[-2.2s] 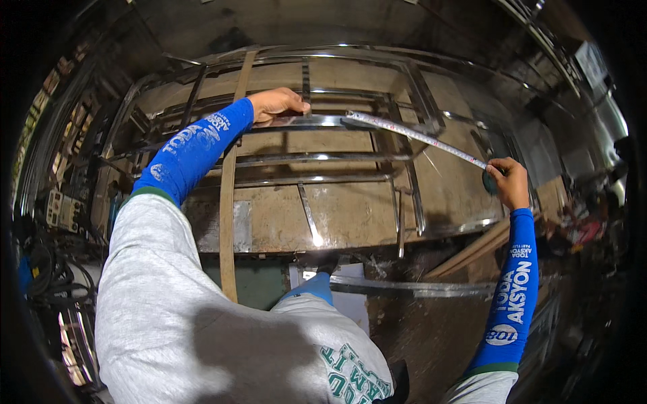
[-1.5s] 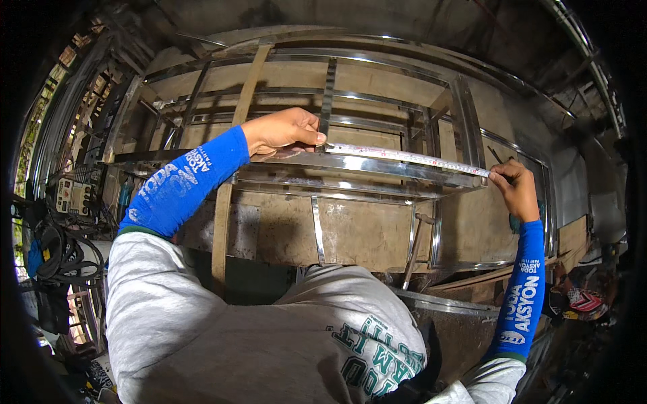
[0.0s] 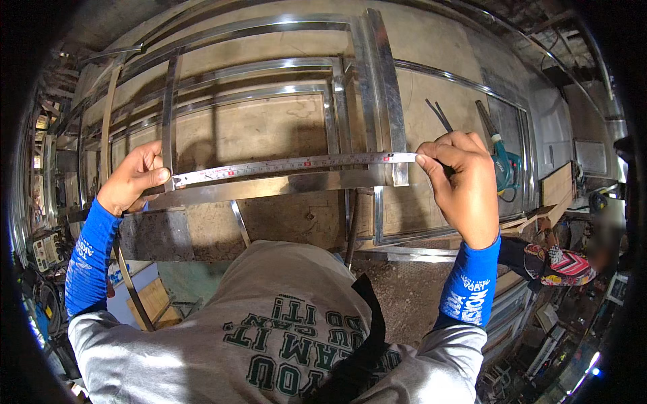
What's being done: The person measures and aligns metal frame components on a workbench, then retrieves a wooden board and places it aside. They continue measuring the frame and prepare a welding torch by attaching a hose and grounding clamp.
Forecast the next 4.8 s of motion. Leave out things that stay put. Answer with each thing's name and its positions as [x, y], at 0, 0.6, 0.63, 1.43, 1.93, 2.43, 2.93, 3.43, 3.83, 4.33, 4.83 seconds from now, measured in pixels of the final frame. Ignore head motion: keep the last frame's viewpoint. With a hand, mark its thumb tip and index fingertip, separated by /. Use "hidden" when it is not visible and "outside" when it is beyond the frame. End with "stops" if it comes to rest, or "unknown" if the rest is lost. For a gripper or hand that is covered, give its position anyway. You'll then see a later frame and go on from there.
green tape measure: [303, 163] [272, 172] [271, 170] [279, 164] [279, 162] [326, 96] [346, 324] [282, 244] [254, 225] [199, 226] [199, 226]
short steel bar: [169, 113] [155, 130] [154, 129] [154, 119] [152, 118] [150, 122] [91, 150] hidden [160, 338] [143, 245] [151, 223]
left hand: [171, 173]/[174, 157] [189, 171]/[186, 169] [190, 171]/[186, 169] [193, 167]/[189, 165] [192, 164]/[193, 162] [193, 164]/[193, 161] [145, 157]/[159, 156] [108, 380]/[97, 360] [167, 326]/[177, 327] [168, 249]/[163, 242] [178, 237]/[167, 211]
right hand: [428, 158]/[428, 152] [433, 162]/[436, 157] [432, 161]/[435, 156] [431, 160]/[434, 158] [429, 162]/[432, 160] [454, 162]/[457, 150] [400, 236]/[371, 226] [277, 228]/[281, 217] [256, 213]/[259, 198] [238, 203]/[241, 193] [232, 272]/[234, 274]

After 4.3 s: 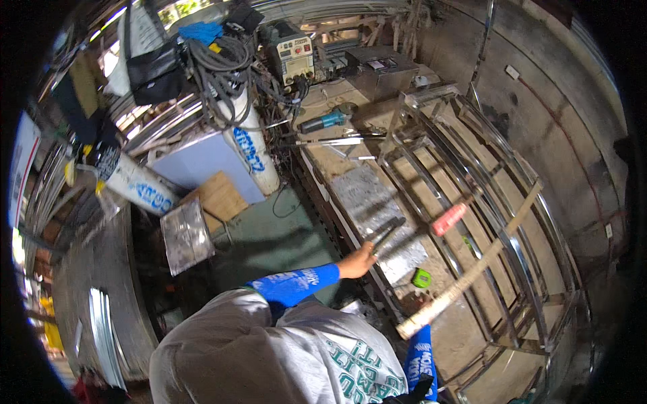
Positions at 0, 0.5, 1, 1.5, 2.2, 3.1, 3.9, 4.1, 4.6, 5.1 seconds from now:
blue cloth: [201, 32] [201, 32] [201, 32] [195, 21] [286, 23] [279, 37] stops
grounding clamp with cable: hidden hidden hidden hidden hidden hidden [270, 96] [271, 96] [274, 72] [321, 153]
left hand: [375, 257]/[372, 247] [379, 260]/[396, 240] [228, 59]/[227, 55] [181, 20]/[188, 11] [182, 39]/[180, 35] [198, 23]/[190, 25] [191, 73]/[196, 66] [175, 112]/[181, 102] [221, 183]/[234, 174] [245, 201]/[251, 207]
right hand: [424, 294]/[428, 291] [358, 319]/[357, 322] [342, 275]/[342, 276] [288, 175]/[289, 171] [293, 20]/[292, 23] [311, 42]/[311, 41] [275, 81]/[263, 92] [277, 90]/[270, 94] [260, 82]/[285, 76] [297, 165]/[334, 157]

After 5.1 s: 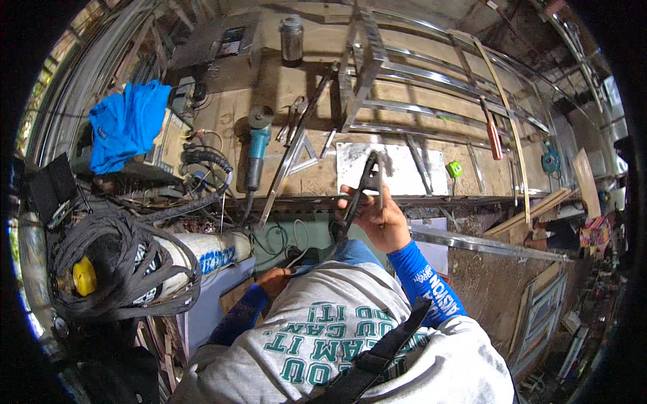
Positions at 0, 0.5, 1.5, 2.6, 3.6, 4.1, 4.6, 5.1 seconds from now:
grounding clamp with cable: [364, 182] [365, 169] [312, 80] [327, 124] hidden hidden hidden hidden
coiled grey welding hose: [121, 263] [121, 263] [121, 263] [121, 263] [121, 263] [126, 259] [115, 274] [106, 238]
left hand: [289, 279]/[296, 274] [300, 269]/[300, 263] [323, 90]/[319, 74] [347, 133]/[336, 118] [156, 243]/[144, 245] [50, 284]/[49, 288] unknown
right hand: [374, 220]/[370, 171] [359, 173]/[356, 174] [446, 213]/[450, 224] [438, 209]/[449, 212] [377, 206]/[373, 201] [319, 220]/[315, 215] [282, 231]/[278, 228] [280, 232]/[275, 230]

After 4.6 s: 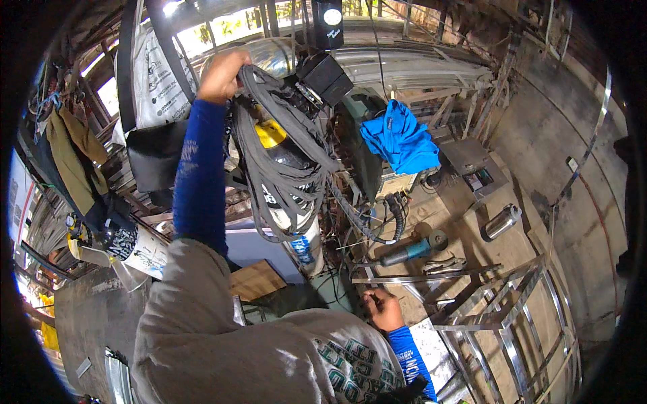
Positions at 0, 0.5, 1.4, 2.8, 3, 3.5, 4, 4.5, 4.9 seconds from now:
blue cloth: [400, 138] [400, 138] [400, 138] [400, 138] [400, 138] [400, 138] [400, 138] [400, 138] [424, 146]
black welding torch with pink nozzle: hidden hidden [390, 217] [392, 244] [460, 264] [468, 315] [450, 332] [449, 318] [449, 312]
coiled grey welding hose: [283, 162] [314, 151] [295, 182] [291, 172] stops
left hand: [246, 69]/[248, 65] [333, 124]/[329, 121] [339, 224]/[338, 205] [285, 93]/[277, 92] [277, 92]/[271, 90] [276, 88]/[271, 83] [277, 85]/[260, 80] [276, 87]/[253, 88] [419, 169]/[428, 137]
right hand: [368, 299]/[369, 294] [369, 297]/[368, 293] [392, 227]/[388, 220] [416, 276]/[417, 261] [438, 317]/[447, 293] [433, 346]/[442, 325] [430, 358]/[423, 344] [432, 341]/[424, 330] [427, 332]/[425, 322]

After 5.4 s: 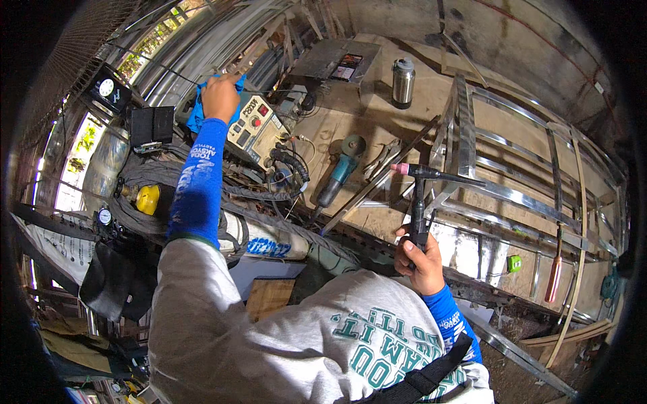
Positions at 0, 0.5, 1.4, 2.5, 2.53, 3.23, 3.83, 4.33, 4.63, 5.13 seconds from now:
black welding torch with pink nozzle: [418, 207] [417, 214] [354, 236] [347, 247] [346, 244] [335, 226] [387, 185] [388, 193] [391, 189] [391, 189]
thin tungsten electrode: hidden hidden hidden hidden hidden hidden [264, 253] [331, 251] [377, 247] [378, 225]
left hand: [233, 87]/[238, 78] [257, 109]/[256, 95] [349, 212]/[341, 188] [311, 238]/[309, 237] [308, 238]/[306, 236] [289, 222]/[286, 222] [262, 253]/[261, 253] [327, 253]/[326, 251] [370, 246]/[367, 244] [351, 176]/[335, 168]
right hand: [406, 241]/[400, 233] [409, 246]/[402, 237] [365, 261]/[364, 256] [373, 264]/[367, 260] [370, 264]/[365, 260] [349, 248]/[347, 251] [383, 195]/[383, 199] [380, 225]/[384, 203] [386, 254]/[381, 246] [404, 241]/[403, 240]

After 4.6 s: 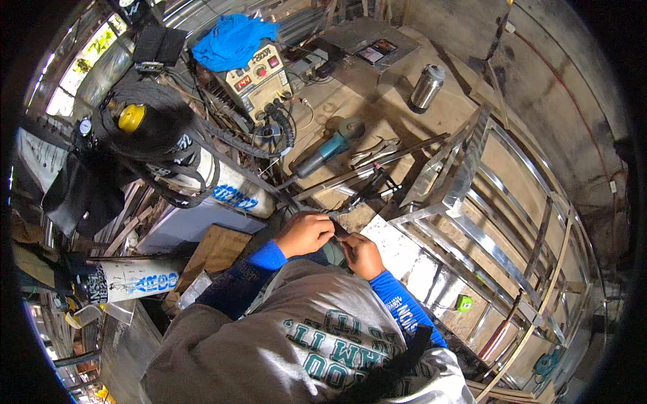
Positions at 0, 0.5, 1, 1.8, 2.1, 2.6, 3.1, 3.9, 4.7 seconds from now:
thin tungsten electrode: [337, 237] [347, 215] [355, 198] [364, 157] stops
left hand: [331, 234]/[328, 231] [340, 157]/[327, 144] [330, 166]/[322, 145] [338, 163]/[323, 146] stops
right hand: [344, 247]/[341, 238] [366, 241]/[366, 239] [357, 203]/[359, 199] [368, 165]/[368, 159] stops

